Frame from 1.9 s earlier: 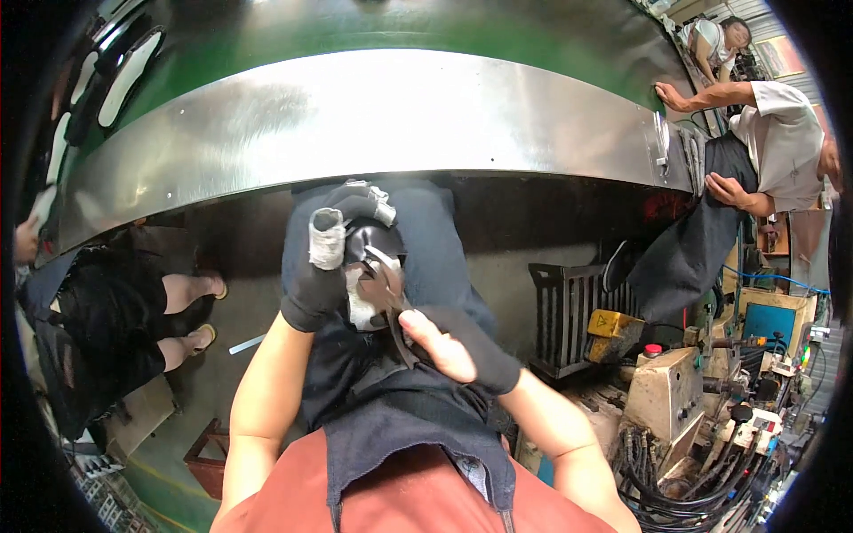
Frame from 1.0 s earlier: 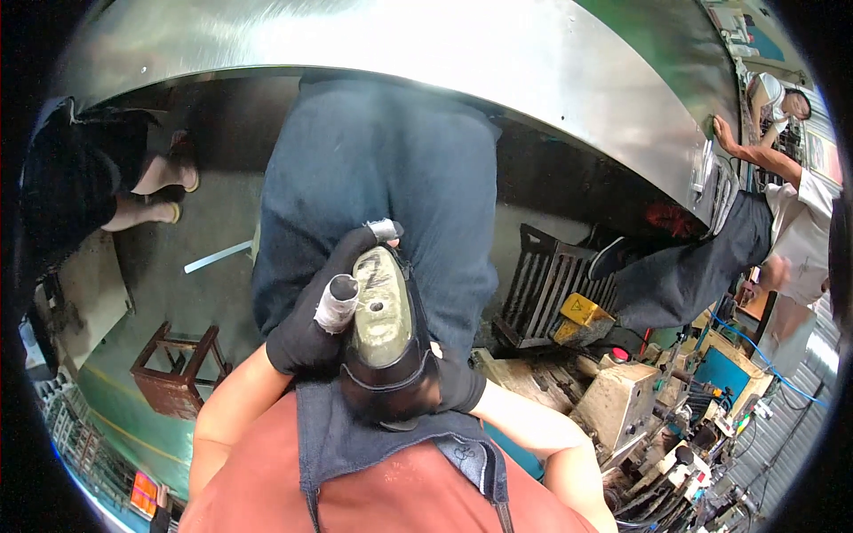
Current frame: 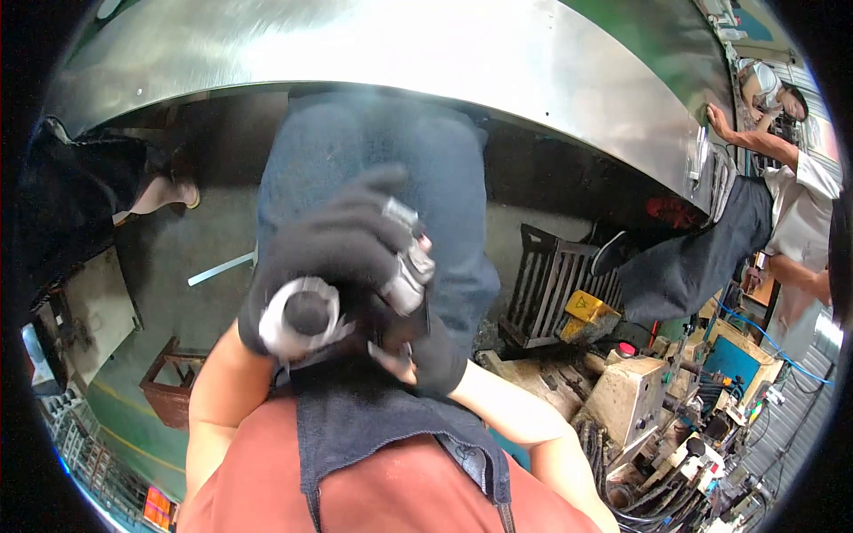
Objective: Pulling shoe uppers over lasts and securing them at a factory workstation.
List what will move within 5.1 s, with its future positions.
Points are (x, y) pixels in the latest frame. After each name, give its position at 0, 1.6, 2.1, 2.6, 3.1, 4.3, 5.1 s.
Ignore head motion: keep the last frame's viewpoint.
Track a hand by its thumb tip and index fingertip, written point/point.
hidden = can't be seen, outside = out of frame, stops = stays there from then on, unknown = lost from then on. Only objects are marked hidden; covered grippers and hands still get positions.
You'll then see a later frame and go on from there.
metal lasting pliers: (397, 333) (401, 260) (412, 256) (431, 306) (358, 400) (407, 276) (356, 362)
black leather shoe on last: (367, 300) (395, 213) (385, 226) (395, 232) (390, 243) (409, 214) (407, 211)
left hand: (388, 316)/(408, 263) (394, 275)/(350, 207) (391, 243)/(331, 181) (367, 282)/(372, 255) (392, 332)/(367, 257) (387, 286)/(351, 223) (348, 210)/(396, 206)
right hand: (378, 358)/(354, 323) (420, 277)/(444, 266) (455, 310)/(479, 280) (445, 331)/(452, 338) (391, 400)/(416, 369) (432, 294)/(466, 285) (391, 345)/(414, 324)

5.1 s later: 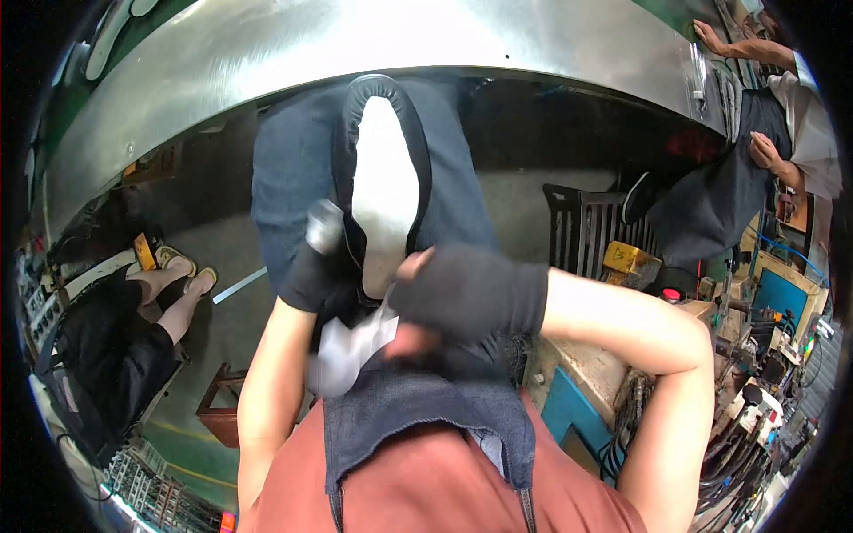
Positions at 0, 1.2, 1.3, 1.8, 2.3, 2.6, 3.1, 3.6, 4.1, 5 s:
metal lasting pliers: (363, 344) (430, 285) (408, 316) (418, 268) (462, 257) (403, 219) (455, 254) (456, 253) (457, 260) (472, 240)
black leather shoe on last: (381, 187) (414, 184) (414, 188) (409, 187) (401, 198) (397, 193) (350, 30) outside stops
left hand: (330, 200)/(384, 188) (406, 209)/(367, 166) (411, 213)/(370, 167) (417, 273)/(355, 172) (392, 189)/(381, 164) (404, 252)/(358, 167) outside (362, 149)/(365, 127) outside outside
right hand: (392, 322)/(418, 298) (457, 325)/(488, 300) (441, 353)/(473, 323) (435, 308)/(459, 285) (474, 295)/(483, 302) (434, 262)/(454, 264) (459, 267)/(446, 291) (461, 266)/(444, 276) (465, 263)/(445, 256) (458, 213)/(438, 214)

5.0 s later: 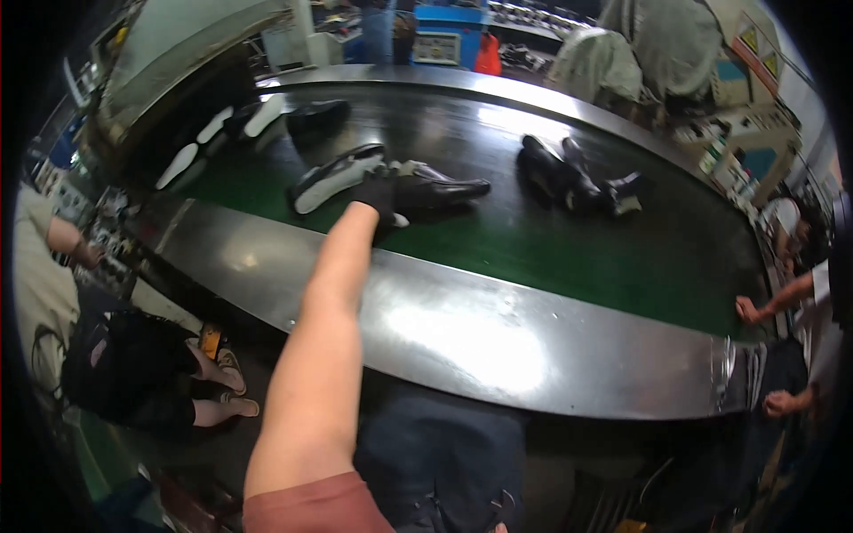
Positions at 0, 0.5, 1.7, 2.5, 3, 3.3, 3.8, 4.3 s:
metal lasting pliers: (504, 510) (510, 501) (467, 499) (460, 509) outside outside (488, 513) (502, 482)
black leather shoe on last: (433, 192) (415, 191) (480, 518) (471, 506) outside outside (456, 483) (465, 478)
left hand: (405, 221)/(392, 164) (416, 226)/(390, 192) (468, 459)/(495, 460) (443, 453)/(477, 459) outside/(452, 524) outside (418, 459)/(459, 463) (456, 501)/(439, 456)
right hand: (502, 491)/(486, 486) (500, 482)/(485, 480) (477, 516)/(440, 514) (462, 518)/(434, 528) outside outside outside (504, 496)/(489, 502)

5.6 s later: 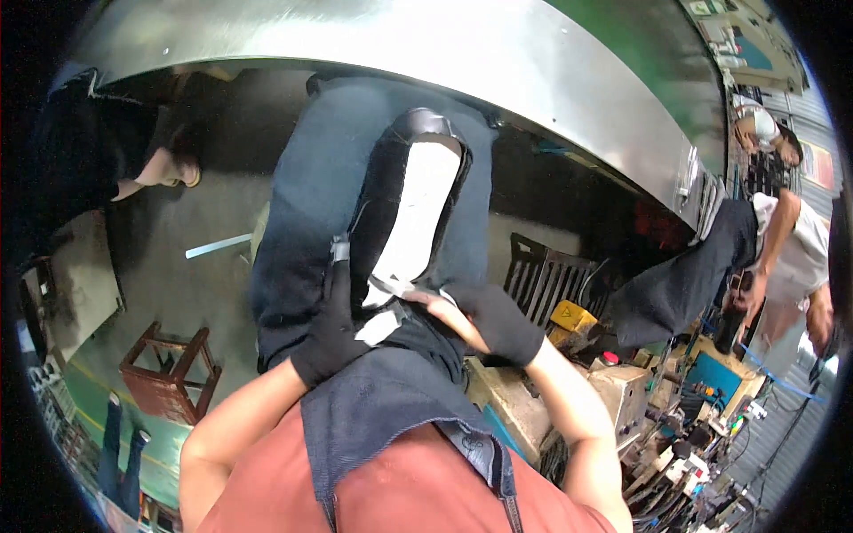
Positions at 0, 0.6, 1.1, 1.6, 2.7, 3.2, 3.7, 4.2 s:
metal lasting pliers: (411, 292) (394, 350) (366, 399) (431, 313) (420, 252) (404, 296) (443, 233) (390, 329)
black leather shoe on last: (411, 213) (427, 203) (426, 208) (424, 221) (413, 180) (400, 167) (419, 183) (429, 189)
left hand: (390, 304)/(349, 236) (406, 287)/(379, 231) (412, 296)/(376, 233) (376, 312)/(350, 234) (378, 235)/(392, 211) (390, 228)/(371, 191) (370, 176)/(399, 176) (425, 216)/(405, 166)
right hand: (428, 309)/(437, 307) (435, 369)/(451, 340) (416, 403)/(439, 372) (447, 340)/(465, 324) (439, 262)/(469, 239) (430, 306)/(449, 292) (464, 266)/(452, 280) (457, 350)/(480, 331)

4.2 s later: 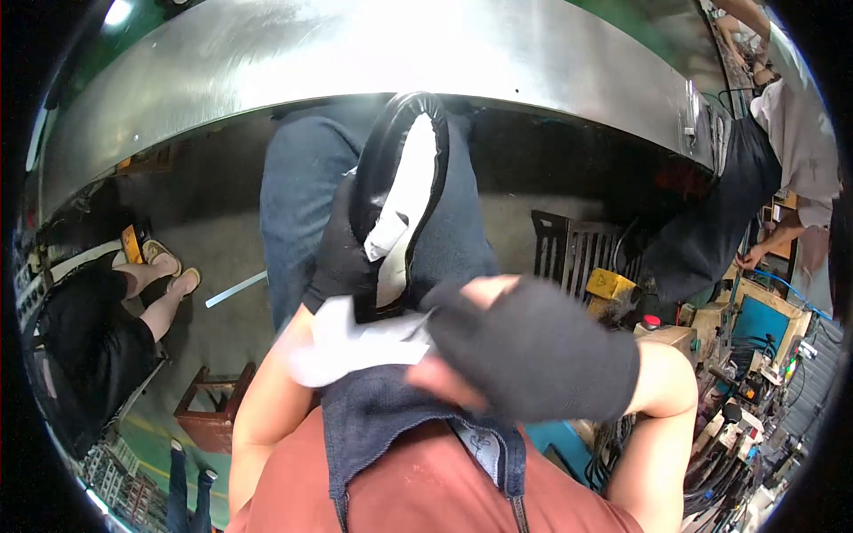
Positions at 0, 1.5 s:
metal lasting pliers: (373, 346) (451, 278)
black leather shoe on last: (403, 197) (359, 184)
left hand: (403, 226)/(376, 180) (345, 144)/(351, 115)
right hand: (442, 357)/(467, 334) (460, 290)/(438, 318)

